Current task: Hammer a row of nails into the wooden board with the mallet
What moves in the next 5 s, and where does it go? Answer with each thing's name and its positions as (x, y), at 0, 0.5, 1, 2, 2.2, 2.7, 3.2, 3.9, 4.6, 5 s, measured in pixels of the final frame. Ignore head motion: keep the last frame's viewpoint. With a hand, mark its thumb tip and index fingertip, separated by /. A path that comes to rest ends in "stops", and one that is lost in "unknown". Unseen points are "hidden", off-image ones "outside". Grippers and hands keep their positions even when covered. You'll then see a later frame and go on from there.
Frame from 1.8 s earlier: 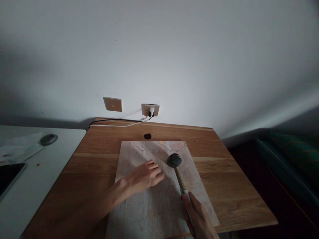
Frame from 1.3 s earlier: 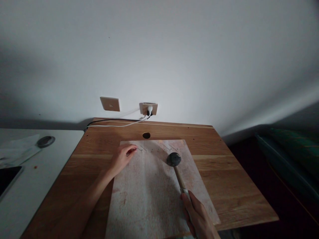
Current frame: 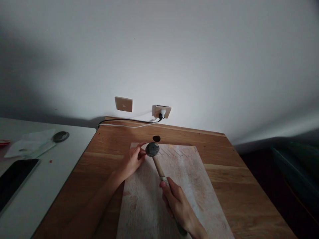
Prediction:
rubber mallet with black head and pale handle: (161, 175) (162, 177) (199, 196) (185, 186) (205, 187) (243, 181) stops
pale wooden board: (168, 191) (168, 191) (168, 191) (168, 189) (190, 190) (227, 180) stops
left hand: (143, 155)/(146, 144) (143, 155)/(147, 146) (145, 154)/(147, 148) (130, 188)/(129, 173) (156, 185)/(155, 168) (181, 171)/(182, 169) (162, 150)/(160, 151) (159, 143)/(159, 147) (155, 138)/(157, 143) (156, 139)/(158, 144)
right hand: (161, 181)/(160, 192) (162, 183)/(163, 195) (199, 197)/(190, 204) (213, 212)/(215, 198) (233, 213)/(236, 200) (277, 199)/(274, 195) (159, 157)/(156, 162) (161, 157)/(158, 165) (173, 153)/(167, 153) (181, 151)/(173, 151)

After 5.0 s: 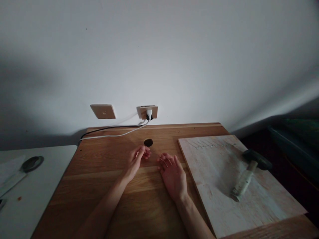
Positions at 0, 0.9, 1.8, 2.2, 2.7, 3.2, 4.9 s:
left hand: (144, 147)/(149, 151) (151, 153)/(151, 154) stops
right hand: (175, 155)/(167, 156) (178, 154)/(175, 164) (175, 156)/(173, 162) (174, 156)/(173, 162) (173, 157)/(172, 162) (172, 160)/(173, 166) unknown

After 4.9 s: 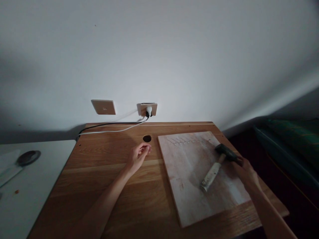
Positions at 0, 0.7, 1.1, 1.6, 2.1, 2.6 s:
left hand: (150, 147)/(151, 148) (135, 145)/(138, 141) (133, 145)/(137, 141) (132, 145)/(136, 142) (133, 144)/(137, 142) (132, 147)/(136, 142)

